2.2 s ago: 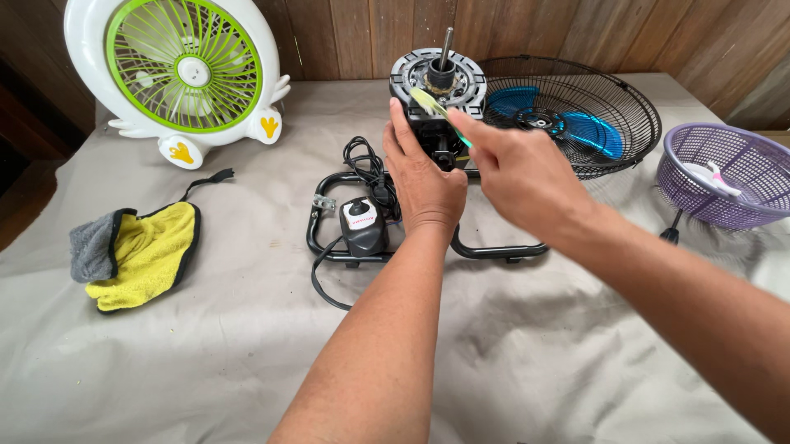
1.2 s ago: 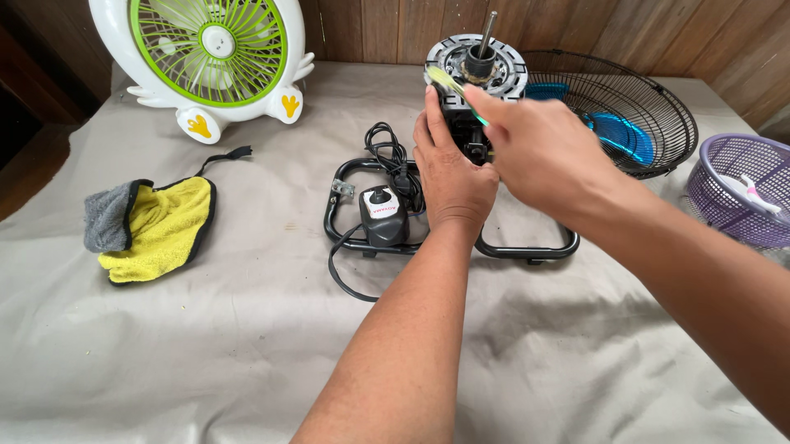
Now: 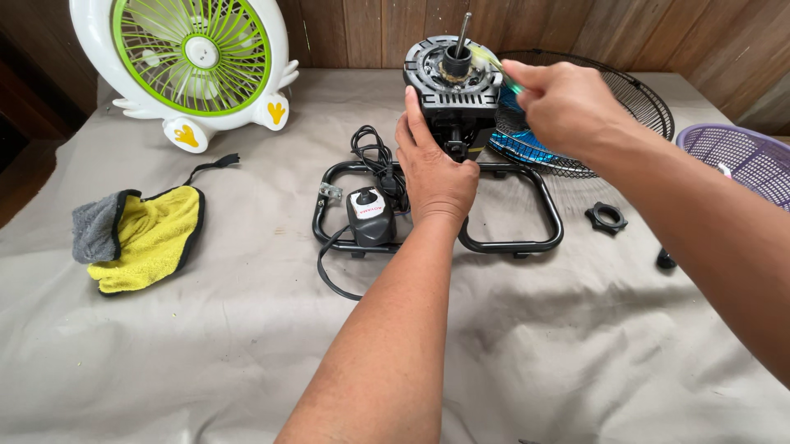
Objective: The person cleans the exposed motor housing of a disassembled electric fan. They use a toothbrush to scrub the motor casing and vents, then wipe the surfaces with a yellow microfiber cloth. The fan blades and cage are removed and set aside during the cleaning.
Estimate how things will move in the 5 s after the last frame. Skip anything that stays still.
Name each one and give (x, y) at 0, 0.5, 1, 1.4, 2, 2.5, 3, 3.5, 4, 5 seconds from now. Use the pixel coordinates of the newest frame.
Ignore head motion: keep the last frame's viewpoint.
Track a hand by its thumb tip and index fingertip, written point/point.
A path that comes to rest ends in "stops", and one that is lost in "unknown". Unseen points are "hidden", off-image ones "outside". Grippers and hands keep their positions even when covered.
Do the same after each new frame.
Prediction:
green toothbrush: (505, 76) (501, 75) (508, 79) (507, 72) (501, 101) (472, 125) (448, 77) (491, 83) (495, 94) (493, 66)
right hand: (522, 97)/(509, 64) (522, 96)/(509, 62) (525, 105)/(515, 70) (514, 90)/(507, 49) (517, 131)/(506, 90) (494, 152)/(478, 112) (478, 104)/(458, 66) (503, 102)/(493, 77) (500, 113)/(493, 83) (507, 88)/(490, 56)

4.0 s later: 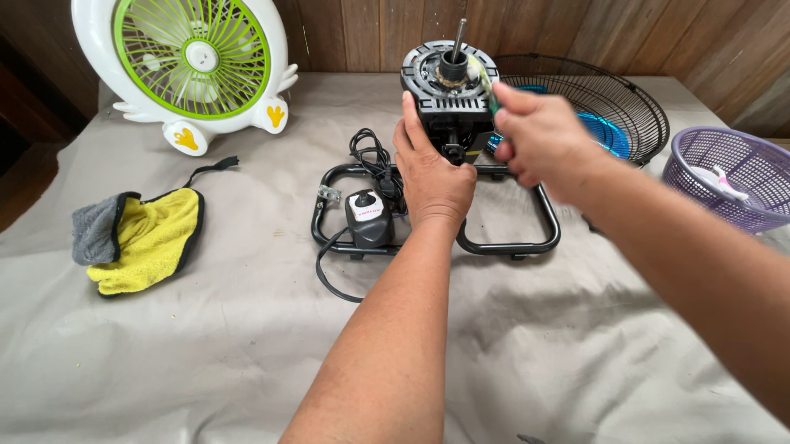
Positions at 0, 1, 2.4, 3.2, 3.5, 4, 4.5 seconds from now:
green toothbrush: (491, 97) (489, 70) (507, 63) (489, 80) (497, 73) (507, 57) (535, 45)
right hand: (497, 117)/(489, 87) (503, 92)/(486, 61) (523, 77)/(506, 40) (500, 90)/(485, 72) (506, 82)/(477, 66) (532, 67)/(524, 69) (545, 59)/(541, 49)

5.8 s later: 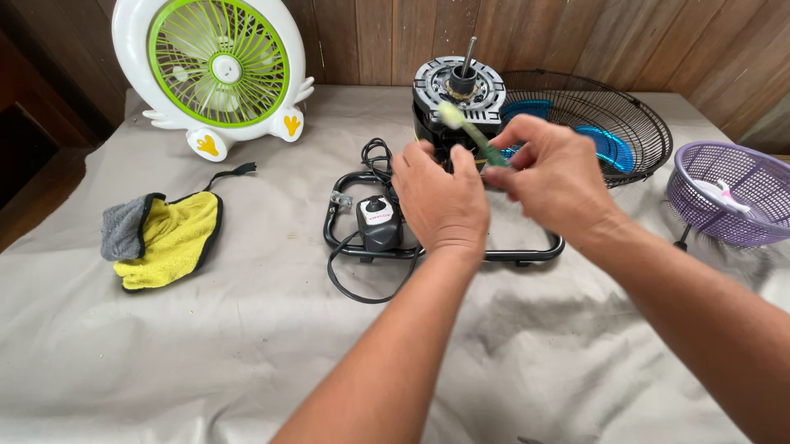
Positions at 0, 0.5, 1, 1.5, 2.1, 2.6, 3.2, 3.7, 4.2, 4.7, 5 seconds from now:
green toothbrush: (486, 148) (434, 93) (400, 63) (429, 76) (411, 40) (417, 75) (472, 78) (523, 79) (514, 123) (531, 140) (513, 189)
left hand: (459, 149)/(427, 145) (423, 89)/(419, 118) (408, 63)/(399, 79) (414, 62)/(400, 70) (405, 49)/(390, 60) (410, 67)/(397, 71) (475, 69)/(468, 88) (485, 106)/(406, 57) (486, 113)/(409, 70) (474, 142)/(394, 100) (475, 142)/(403, 101)
right hand: (489, 173)/(497, 152) (504, 229)/(518, 197) (500, 244)/(510, 214) (499, 244)/(510, 213) (501, 243)/(512, 212) (500, 243)/(511, 213) (504, 134)/(493, 141) (531, 88)/(538, 81) (524, 151)/(528, 156) (538, 174)/(538, 182) (525, 203)/(521, 222)

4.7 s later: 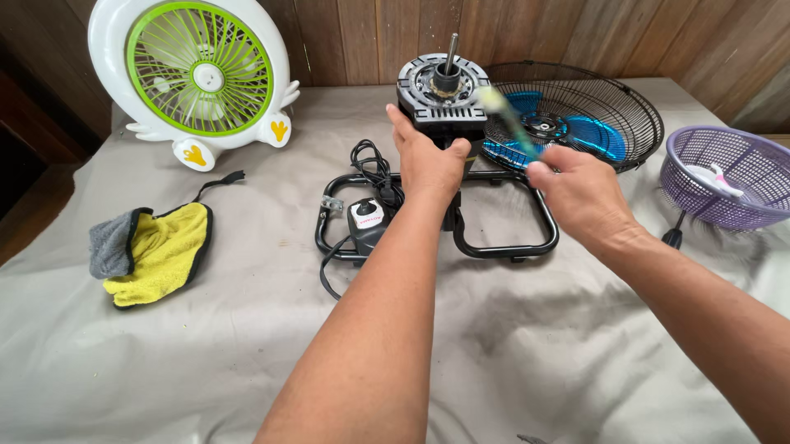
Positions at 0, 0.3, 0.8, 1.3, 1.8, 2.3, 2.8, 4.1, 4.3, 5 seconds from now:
green toothbrush: (522, 138) (507, 189) (518, 189) (508, 175) (489, 182) (520, 165) (481, 148) (460, 109) (437, 80) (453, 26)
left hand: (466, 143)/(383, 104) (466, 142)/(392, 105) (467, 141)/(396, 107) (470, 138)/(396, 105) (465, 139)/(400, 99) (466, 138)/(397, 100) (459, 136)/(391, 95) (462, 145)/(389, 116) stops
right hand: (531, 172)/(531, 181) (520, 202)/(516, 222) (518, 210)/(513, 229) (514, 194)/(509, 214) (497, 196)/(497, 221) (528, 183)/(526, 215) (497, 177)/(503, 183) (483, 119)/(476, 92) (459, 73)/(454, 60) (483, 44)/(495, 42)

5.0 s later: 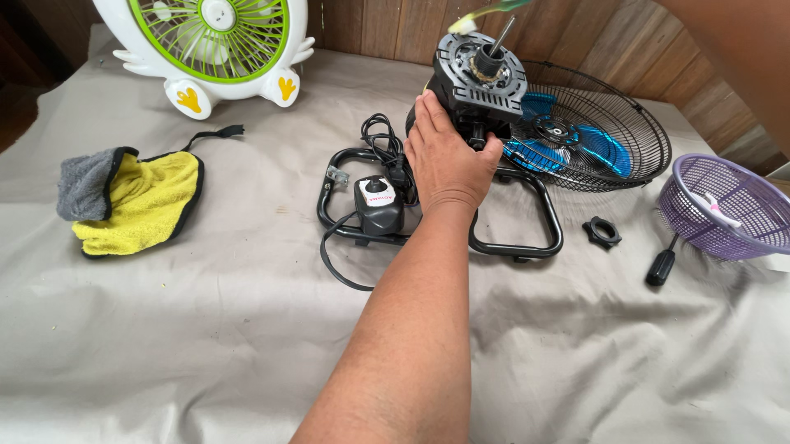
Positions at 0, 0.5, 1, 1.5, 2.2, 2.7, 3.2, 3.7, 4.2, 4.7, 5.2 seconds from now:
green toothbrush: (504, 6) (585, 67) (515, 179) (537, 183) (511, 208) (529, 177) (542, 140) (397, 130) (415, 138) (418, 104) (425, 93)
left hand: (492, 138)/(422, 92) (494, 139)/(417, 87) (504, 133)/(425, 86) (502, 137)/(419, 107) (503, 140)/(425, 113) (506, 139)/(426, 113) (498, 133)/(450, 126) (406, 145)/(404, 150) (419, 150)/(419, 148) (417, 121)/(414, 115) (419, 112)/(421, 102)
right hand: (532, 32)/(543, 33) (632, 58)/(624, 64) (528, 180)/(523, 188) (538, 195)/(538, 195) (514, 212)/(510, 213) (531, 196)/(528, 193) (547, 171)/(530, 181) (491, 219)/(505, 220) (490, 235)/(499, 228) stops

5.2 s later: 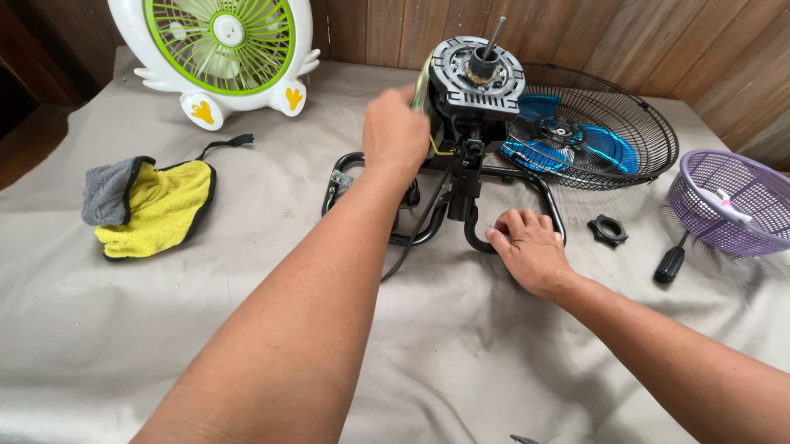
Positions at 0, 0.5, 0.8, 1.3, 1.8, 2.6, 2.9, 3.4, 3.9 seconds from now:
green toothbrush: (418, 96) (409, 105) (408, 117) (438, 86) (420, 57) (445, 54) (451, 50) (455, 64) (434, 65)
left hand: (412, 114)/(415, 105) (404, 119)/(405, 104) (405, 125)/(403, 112) (420, 106)/(426, 86) (409, 81)/(417, 73) (434, 59)/(422, 71) (443, 45)/(427, 64) (447, 52)/(442, 56) (427, 74)/(416, 92)
right hand: (491, 234)/(498, 232) (491, 235)/(499, 232) (490, 233)/(496, 207) stops

